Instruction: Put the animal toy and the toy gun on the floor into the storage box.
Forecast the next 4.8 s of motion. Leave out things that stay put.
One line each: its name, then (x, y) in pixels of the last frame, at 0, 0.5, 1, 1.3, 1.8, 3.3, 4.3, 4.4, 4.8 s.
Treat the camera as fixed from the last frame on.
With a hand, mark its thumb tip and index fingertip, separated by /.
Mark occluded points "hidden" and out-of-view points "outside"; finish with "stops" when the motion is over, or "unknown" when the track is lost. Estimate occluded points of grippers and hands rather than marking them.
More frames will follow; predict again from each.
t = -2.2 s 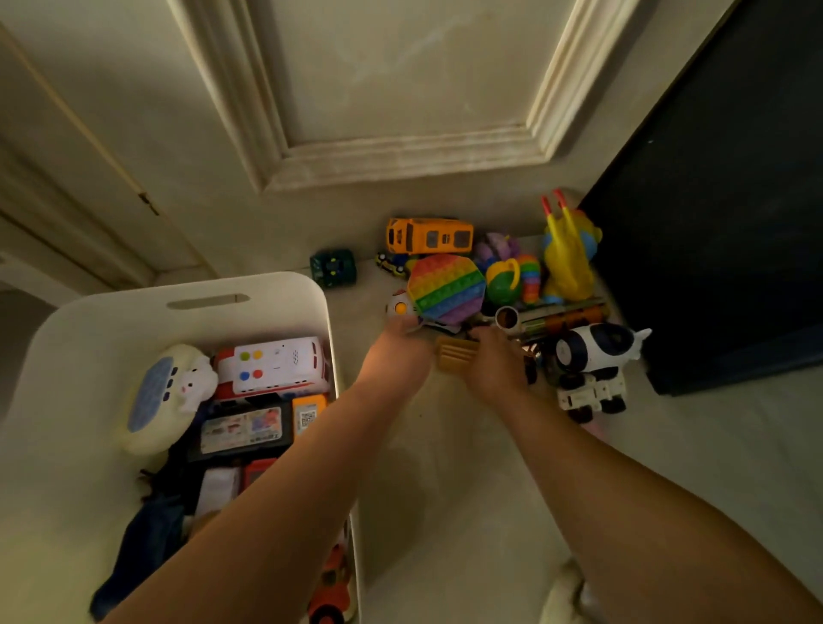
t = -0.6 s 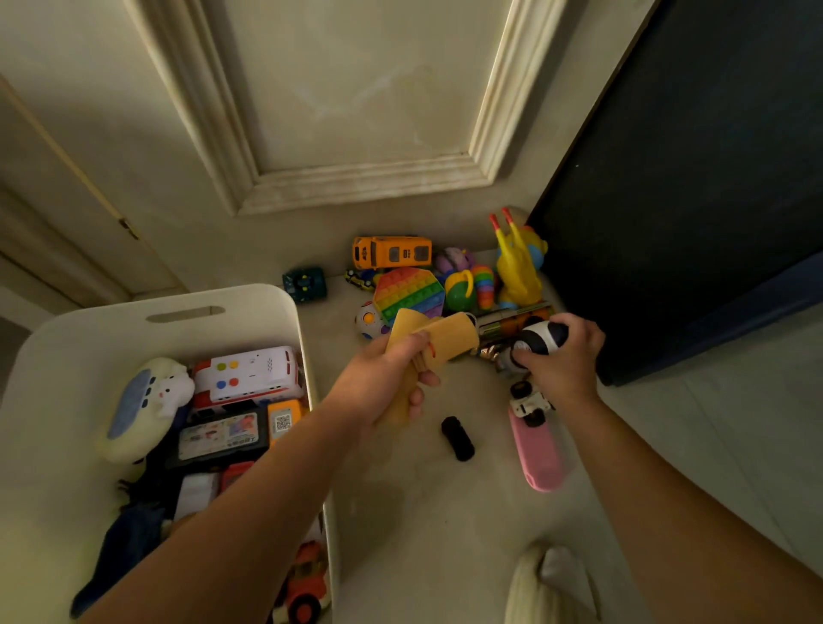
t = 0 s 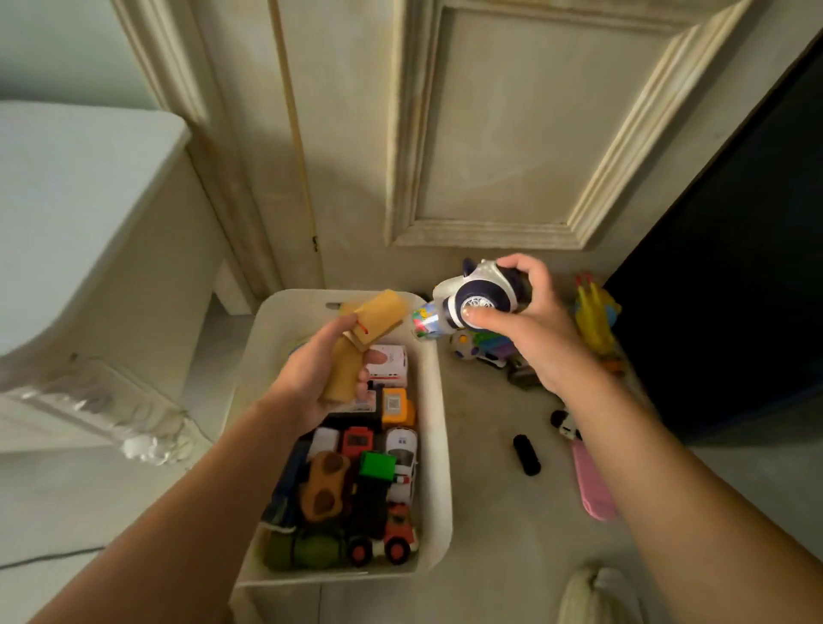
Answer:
tan wooden toy gun: (360, 335) (290, 378) (312, 413) (336, 420) (404, 511) hidden (405, 524) stops
white and navy animal bubble gun: (478, 299) (372, 388) (393, 393) (378, 396) (396, 399) stops
white and yellow toy truck: (566, 423) (566, 423) (566, 423) (566, 423) (566, 423) (577, 419) (512, 393) (512, 394) (518, 396)
pink handheld water game: (593, 480) (593, 480) (593, 480) (593, 480) (593, 480) (593, 480) (593, 480) (591, 474) (587, 461)
left hand: (359, 318)/(373, 337) (288, 363)/(301, 381) (311, 392)/(316, 408) (340, 403)/(345, 407) (397, 511)/(403, 488) (527, 405)/(518, 394) (515, 390)/(500, 384) (517, 391)/(502, 384) (520, 393)/(508, 383)
right hand: (465, 318)/(494, 266) (365, 422)/(377, 380) (390, 436)/(380, 409) (394, 392)/(383, 363) (405, 463)/(401, 445) (581, 420)/(590, 411) (577, 433)/(585, 433) (587, 438)/(616, 444) (572, 466)/(598, 455)

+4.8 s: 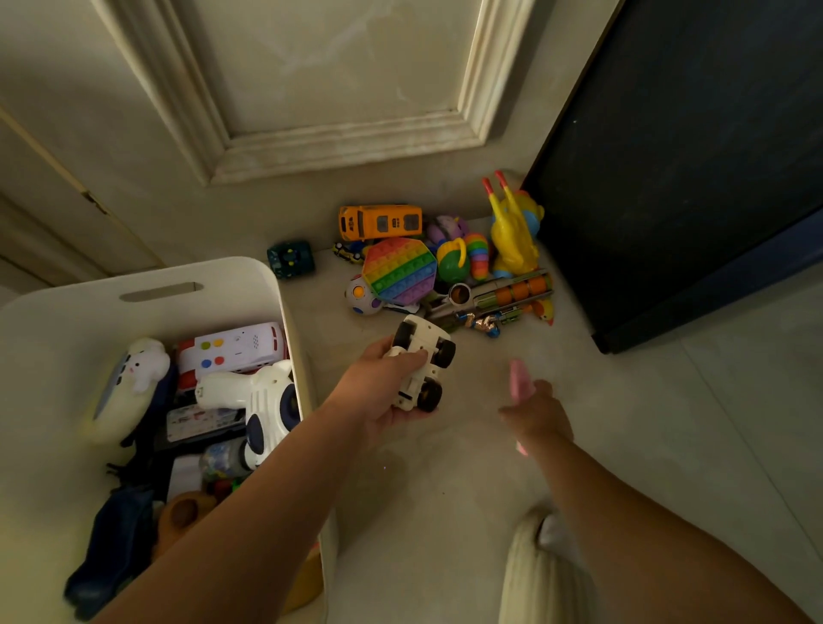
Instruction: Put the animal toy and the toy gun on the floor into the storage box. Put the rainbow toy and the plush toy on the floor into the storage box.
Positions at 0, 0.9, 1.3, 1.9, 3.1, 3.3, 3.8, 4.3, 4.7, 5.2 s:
white and yellow toy truck: (420, 363) (81, 561) outside outside stops
pink handheld water game: (521, 401) (175, 455) (190, 491) (58, 445) (101, 441) stops
green and yellow corn toy with handle: (454, 260) (454, 260) (454, 260) (454, 260) (454, 260) (454, 260) (454, 260) (454, 260) (468, 237) (373, 268)
rainbow octagon pop-it: (400, 272) (400, 272) (400, 272) (400, 272) (400, 272) (400, 272) (400, 272) (400, 272) (408, 282) (418, 298)
left hand: (424, 358)/(413, 343) outside/(105, 523) outside/(172, 596) outside/(7, 593) unknown
right hand: (506, 411)/(533, 389) (160, 469)/(164, 436) (161, 505)/(181, 469) (31, 490)/(50, 463) (113, 470)/(150, 434) (137, 436)/(137, 415) (394, 254)/(370, 242) (450, 282)/(438, 224) (451, 263)/(458, 214) (445, 244)/(456, 227)

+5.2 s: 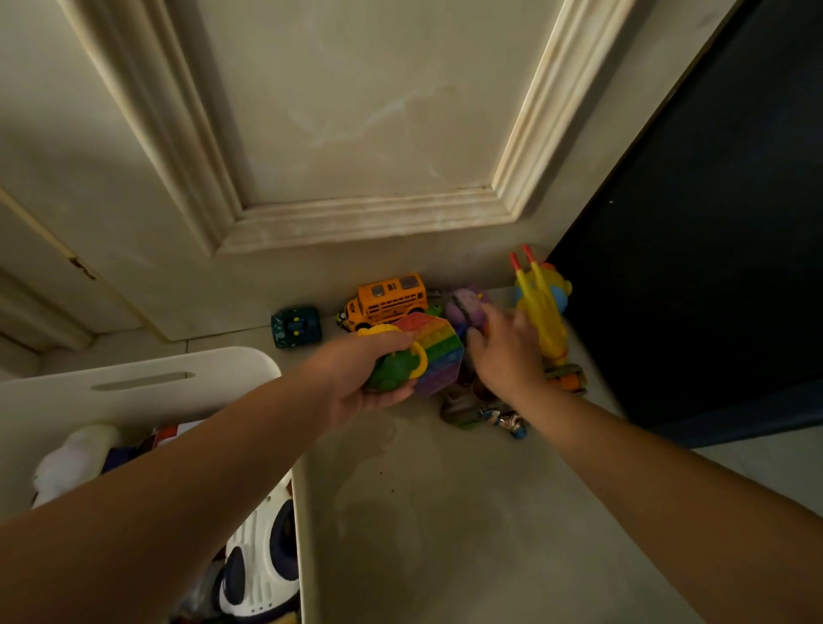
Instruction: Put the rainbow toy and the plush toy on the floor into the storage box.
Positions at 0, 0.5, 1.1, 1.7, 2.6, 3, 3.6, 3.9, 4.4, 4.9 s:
green and yellow corn toy with handle: (392, 359) (384, 354) (378, 347) (372, 357) (357, 324) (288, 260) outside outside outside outside
lilac plush animal: (474, 356) (475, 357) (481, 355) (479, 419) (478, 422) (496, 422) (545, 435) (501, 587) hidden hidden
rainbow caterpillar toy: hidden (501, 331) (500, 329) (489, 371) (487, 381) hidden hidden hidden hidden hidden
olive and orange toy gun: (508, 401) (508, 401) (508, 401) (464, 438) (481, 479) (525, 508) outside hidden hidden hidden
white looped headband: hidden hidden hidden hidden hidden hidden (446, 316) (387, 314) (389, 548) outside
left hand: (420, 338)/(407, 342) (408, 332)/(403, 335) (400, 328)/(404, 328) (394, 336)/(401, 335) (380, 304)/(387, 307) (317, 218)/(313, 233) (9, 313)/outside outside outside outside
right hand: (469, 325)/(481, 305) (464, 384)/(477, 338) (469, 372)/(483, 342) (485, 453)/(470, 380) (487, 463)/(466, 406) (504, 464)/(496, 400) (571, 484)/(547, 344) (497, 576)/(476, 417) unknown

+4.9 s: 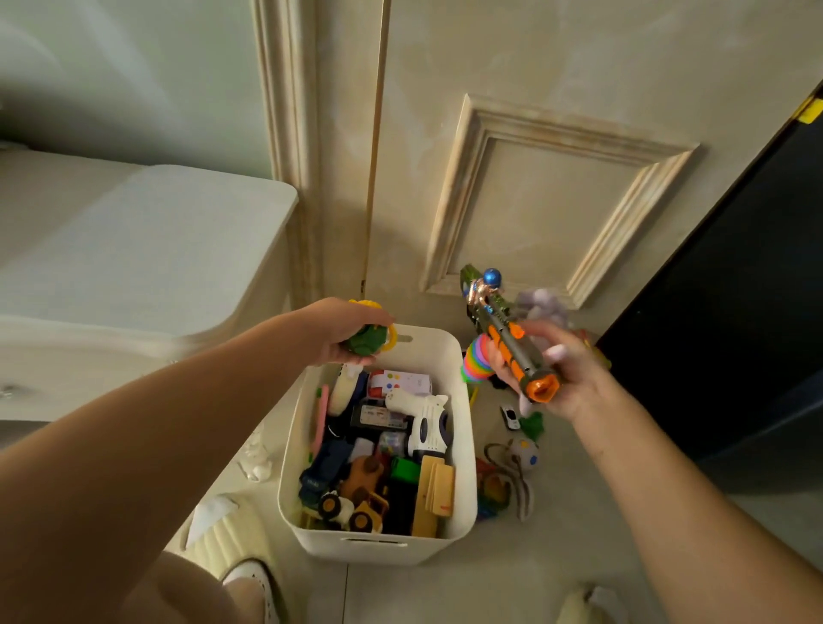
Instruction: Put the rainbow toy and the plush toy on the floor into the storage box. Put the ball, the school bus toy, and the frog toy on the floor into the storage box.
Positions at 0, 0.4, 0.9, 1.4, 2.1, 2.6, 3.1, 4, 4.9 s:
green and yellow corn toy with handle: (369, 332) (325, 348) (343, 384) (376, 431) (401, 439) (389, 466) (381, 465) stops
lilac plush animal: (545, 322) (411, 411) (395, 432) (392, 474) (400, 515) stops
rainbow caterpillar toy: (480, 359) (448, 379) (414, 399) (400, 417) stops
olive and orange toy gun: (508, 335) (364, 421) (360, 406) (360, 406) (360, 406) (360, 428) (356, 421) (347, 438) (347, 438)
white puzzle ball with colored dots: (522, 453) (522, 453) (522, 453) (522, 453) (522, 453) (522, 453) (522, 453) (522, 453) (516, 420)
left hand: (395, 322)/(372, 324) (351, 333)/(330, 339) (366, 373)/(346, 375) (393, 415)/(381, 422) (403, 425)/(393, 430) (366, 475)/(328, 426) (353, 458)/(337, 409) (389, 412)/(405, 370) (512, 402)/(499, 389)
right hand: (505, 328)/(500, 337) (379, 420)/(390, 408) (372, 442)/(382, 417) (384, 463)/(401, 440) (411, 405)/(407, 414) (382, 466)/(394, 442) (375, 464)/(390, 448) (414, 427)/(401, 415) (505, 429)/(516, 414)

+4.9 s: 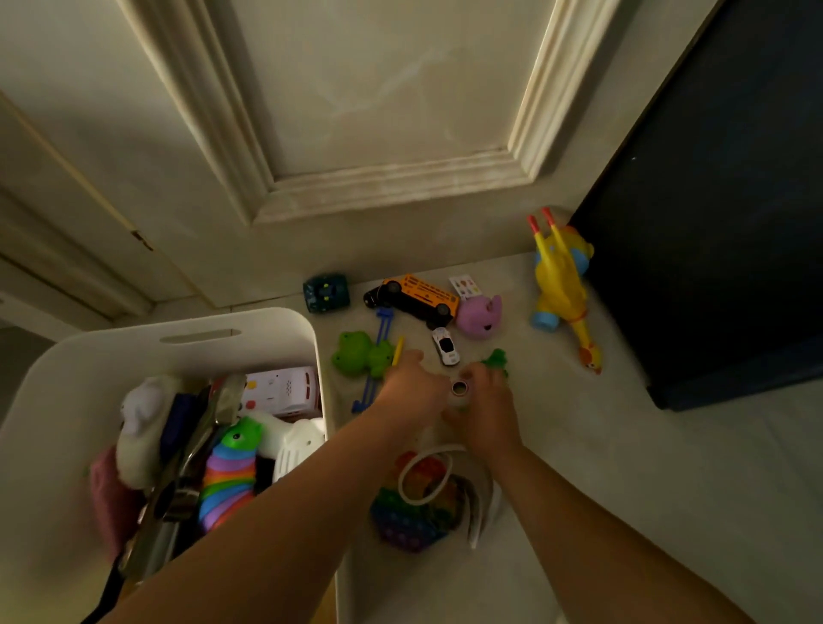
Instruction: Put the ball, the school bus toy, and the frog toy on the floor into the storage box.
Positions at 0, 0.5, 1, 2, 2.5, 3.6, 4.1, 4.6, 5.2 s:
rainbow octagon pop-it: (418, 502) (418, 502) (418, 502) (418, 502) (418, 502) (418, 502) (418, 502) (409, 510) (435, 396)
yellow toy school bus: (413, 299) (409, 293) (391, 289) (237, 365) (245, 386) (265, 383) stops
white puzzle ball with colored dots: (459, 390) (399, 329) (367, 322) (163, 519) (138, 480) hidden (197, 412) stops
white looped headband: (450, 486) (450, 486) (450, 486) (450, 486) (450, 486) (450, 486) (450, 486) (434, 546) (461, 420)
left hand: (441, 378)/(424, 351) (408, 295)/(406, 309) (366, 285)/(387, 300) (179, 516)/(206, 479) (153, 470)/(162, 436) (191, 381)/(200, 335) unknown
right hand: (445, 406)/(459, 377) (437, 304)/(436, 289) (407, 304)/(420, 297) (264, 375)/(238, 349) (270, 386)/(252, 362) (288, 326)/(269, 302) (429, 479)/(460, 425) (426, 485)/(452, 464) (468, 400)/(463, 423)

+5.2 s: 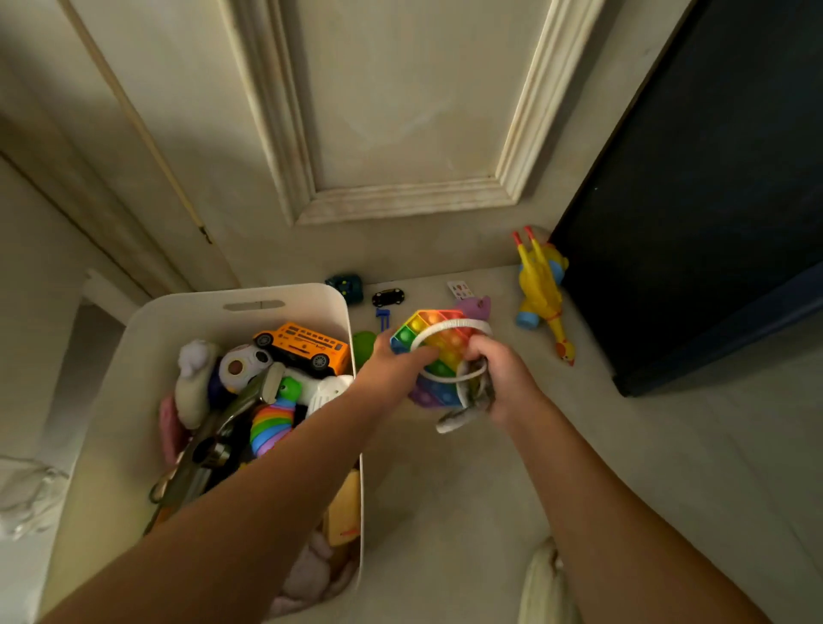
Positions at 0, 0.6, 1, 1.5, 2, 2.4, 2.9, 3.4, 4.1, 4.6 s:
rainbow octagon pop-it: (435, 355) (256, 391) (219, 449) (217, 495) (188, 507) (166, 517) stops
white looped headband: (454, 367) (276, 409) (263, 473) (291, 489) (287, 453) stops
small dark green animal toy: (481, 357) (481, 357) (481, 357) (481, 357) (481, 357) (476, 358) (464, 356) (423, 319) (430, 334) (385, 296)
purple rubber animal toy: (473, 309) (473, 309) (473, 309) (473, 309) (473, 309) (473, 309) (473, 309) (473, 309) (465, 324) (434, 313)
left hand: (439, 353)/(411, 338) (221, 364)/(230, 370) (197, 446)/(191, 415) (187, 473)/(191, 433) (340, 336)/(361, 320) (435, 364)/(441, 340) (443, 334)/(416, 339) (419, 296)/(439, 307) (429, 306)/(430, 316) (395, 267)/(400, 259)
right hand: (460, 356)/(455, 371) (311, 379)/(285, 362) (240, 443)/(270, 396) (252, 492)/(283, 417) (396, 315)/(386, 306) (464, 366)/(473, 342) (445, 357)/(445, 342) (426, 304)/(430, 271) (457, 341)/(471, 318) (420, 308)/(437, 295)

